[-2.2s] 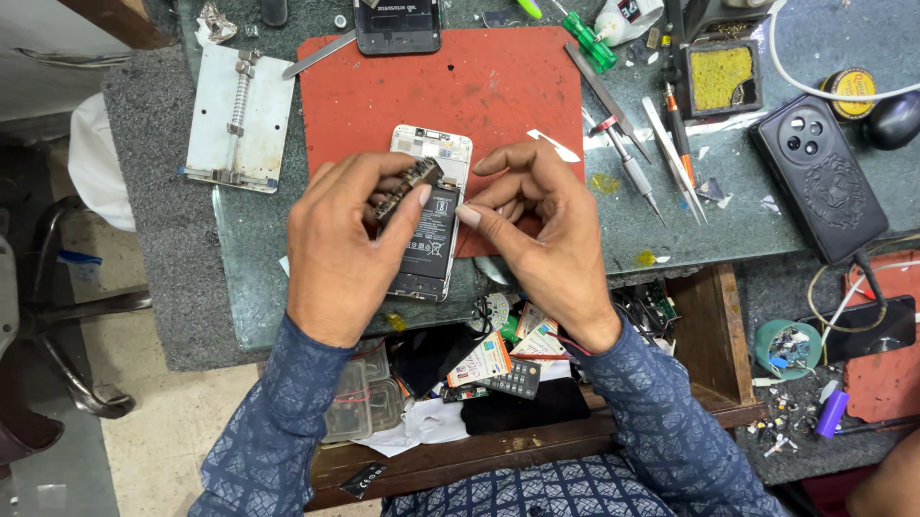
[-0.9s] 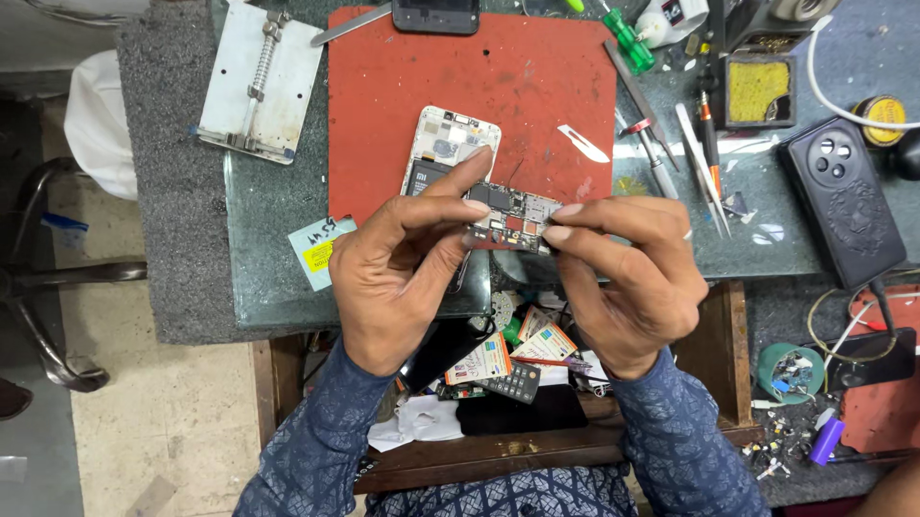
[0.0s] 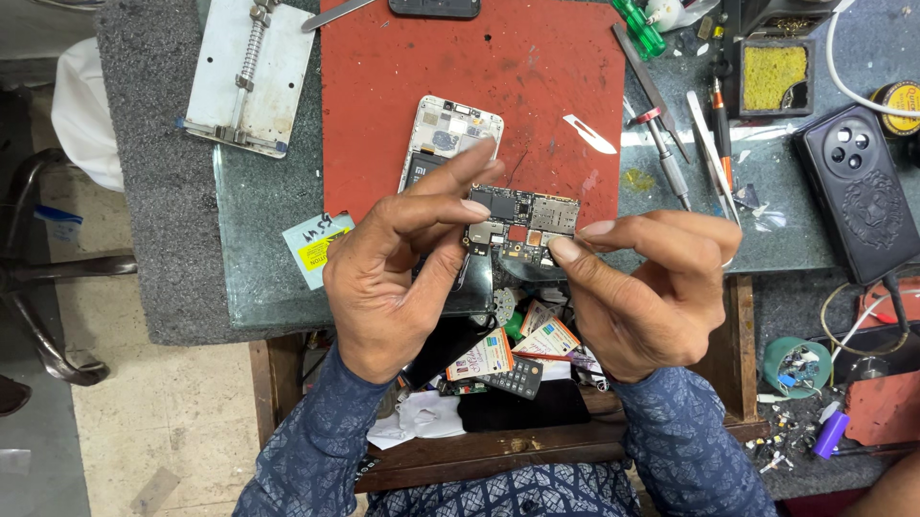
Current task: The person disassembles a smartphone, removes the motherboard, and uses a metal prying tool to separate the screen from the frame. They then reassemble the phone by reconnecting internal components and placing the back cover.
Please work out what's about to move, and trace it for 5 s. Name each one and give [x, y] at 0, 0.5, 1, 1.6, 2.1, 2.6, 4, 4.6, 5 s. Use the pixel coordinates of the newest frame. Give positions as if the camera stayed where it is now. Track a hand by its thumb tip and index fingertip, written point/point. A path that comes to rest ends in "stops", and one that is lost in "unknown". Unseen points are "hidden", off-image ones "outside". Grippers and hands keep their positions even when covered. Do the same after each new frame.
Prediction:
phone motherboard: [522, 224] [517, 231] [513, 236] [502, 254] [506, 255] [510, 261] [549, 219] stops
left hand: [464, 234]/[468, 215] [452, 230]/[447, 204] [520, 305]/[490, 174] [412, 214]/[552, 215] [419, 223]/[548, 242] [426, 226]/[525, 245] [523, 275]/[498, 189] stops
right hand: [554, 248]/[561, 248] [554, 258]/[550, 259] [511, 289]/[525, 277] [485, 308]/[580, 201] [491, 308]/[566, 217] [494, 317]/[569, 221] [587, 252]/[575, 254] stops

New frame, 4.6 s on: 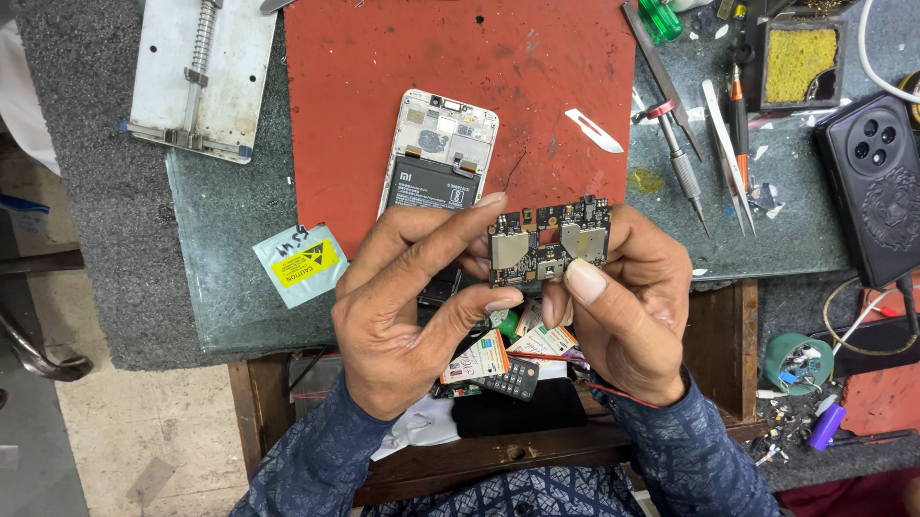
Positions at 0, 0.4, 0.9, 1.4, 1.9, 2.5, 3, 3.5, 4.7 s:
phone motherboard: [549, 240] [550, 242] [549, 240] [563, 257] [568, 264] stops
left hand: [518, 300]/[493, 206] [517, 303]/[495, 210] [516, 302]/[493, 210] [537, 320]/[508, 245] [539, 330]/[518, 236] [537, 328]/[521, 246] [536, 328]/[521, 248] [533, 333]/[521, 254] [535, 338]/[522, 250]
right hand: [589, 273]/[573, 263] [592, 274]/[575, 269] [591, 270]/[574, 266] [624, 252]/[606, 274] [629, 261]/[611, 276] [635, 269]/[616, 278] [630, 270]/[613, 280] stops

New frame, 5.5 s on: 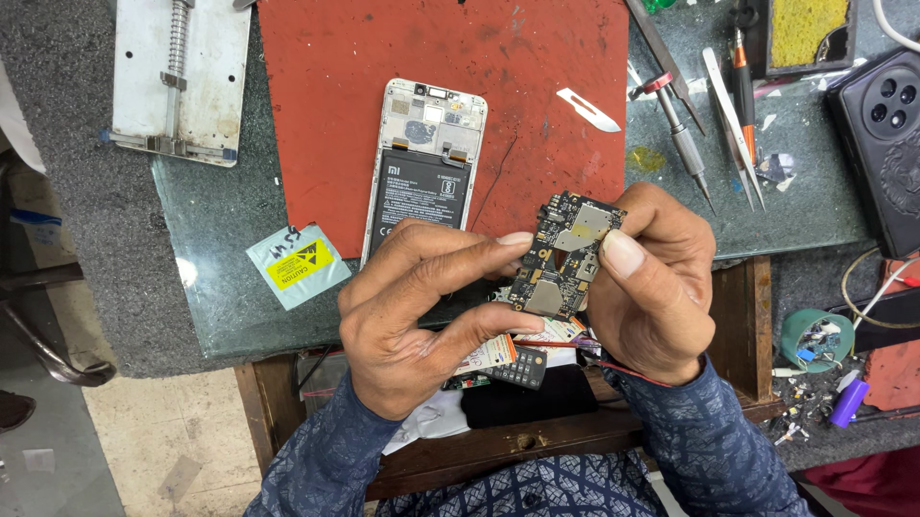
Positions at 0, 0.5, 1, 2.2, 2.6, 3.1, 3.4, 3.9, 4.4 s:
left hand: [534, 327]/[513, 240] [532, 331]/[512, 241] [531, 328]/[508, 236] [523, 315]/[504, 233] stops

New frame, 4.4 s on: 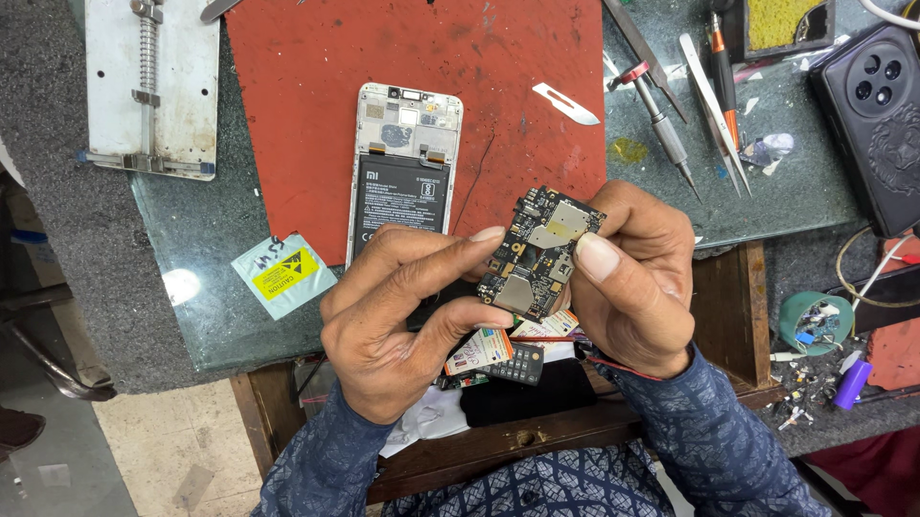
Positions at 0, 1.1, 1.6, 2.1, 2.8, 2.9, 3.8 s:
phone motherboard: [539, 254] [354, 112] [369, 102] [414, 111] [424, 124] [421, 124] outside
opened white phone with black Mi battery: [402, 191] [402, 191] [402, 191] [402, 191] [421, 177] [422, 175] [322, 66]
left hand: [507, 314]/[487, 237] [323, 157]/[290, 94] [328, 113]/[338, 62] [464, 166]/[356, 56] [457, 184]/[431, 81] [459, 181]/[430, 83] [347, 51]/outside
right hand: [602, 251]/[583, 264] [532, 211]/[516, 224] [523, 202]/[516, 212] [517, 204]/[513, 211] [520, 211]/[523, 208] [517, 210]/[522, 209] [513, 208]/[515, 208]

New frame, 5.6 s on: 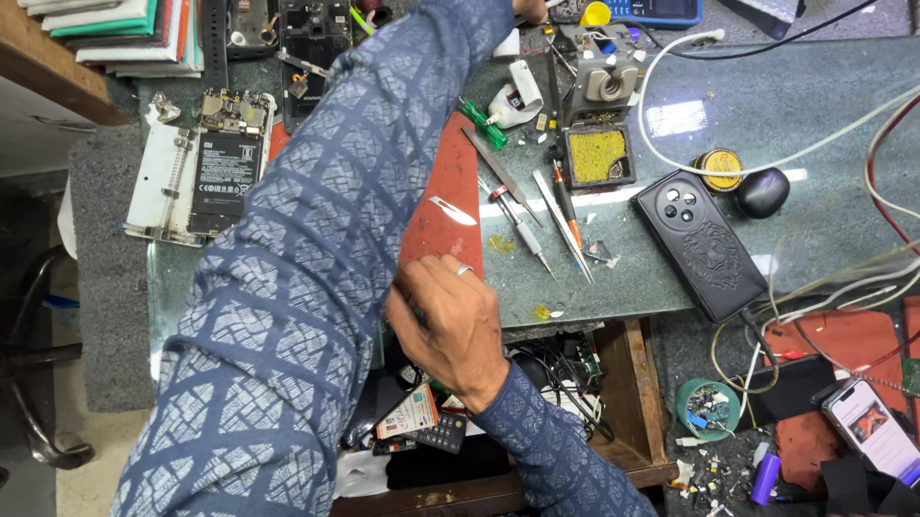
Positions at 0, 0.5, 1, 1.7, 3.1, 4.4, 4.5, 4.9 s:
white and gold smartphone: hidden hidden hidden [304, 206] [320, 226] [341, 237] [351, 240] [400, 241]
right hand: [394, 289]/[402, 285] [391, 288]/[400, 286] [413, 261]/[419, 269] [395, 290]/[371, 253] [393, 307]/[374, 269] [393, 264]/[374, 235] [407, 267]/[383, 234] [443, 291]/[418, 247]

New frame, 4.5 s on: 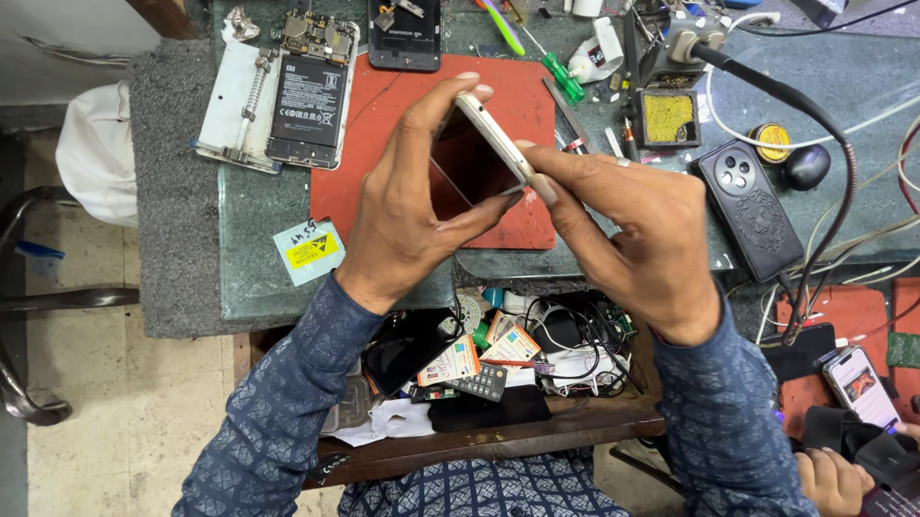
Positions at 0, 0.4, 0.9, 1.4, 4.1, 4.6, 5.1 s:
white and gold smartphone: [477, 161] [517, 169] [532, 185] [571, 190] [421, 146] stops
left hand: [515, 195]/[460, 92] [535, 213]/[508, 110] [544, 232]/[536, 130] [550, 236]/[543, 125] [463, 186]/[389, 89] [459, 183]/[382, 85] [454, 175]/[359, 82]
right hand: [546, 185]/[531, 150] [576, 210]/[564, 165] [577, 209]/[568, 172] [614, 160]/[606, 142] unknown

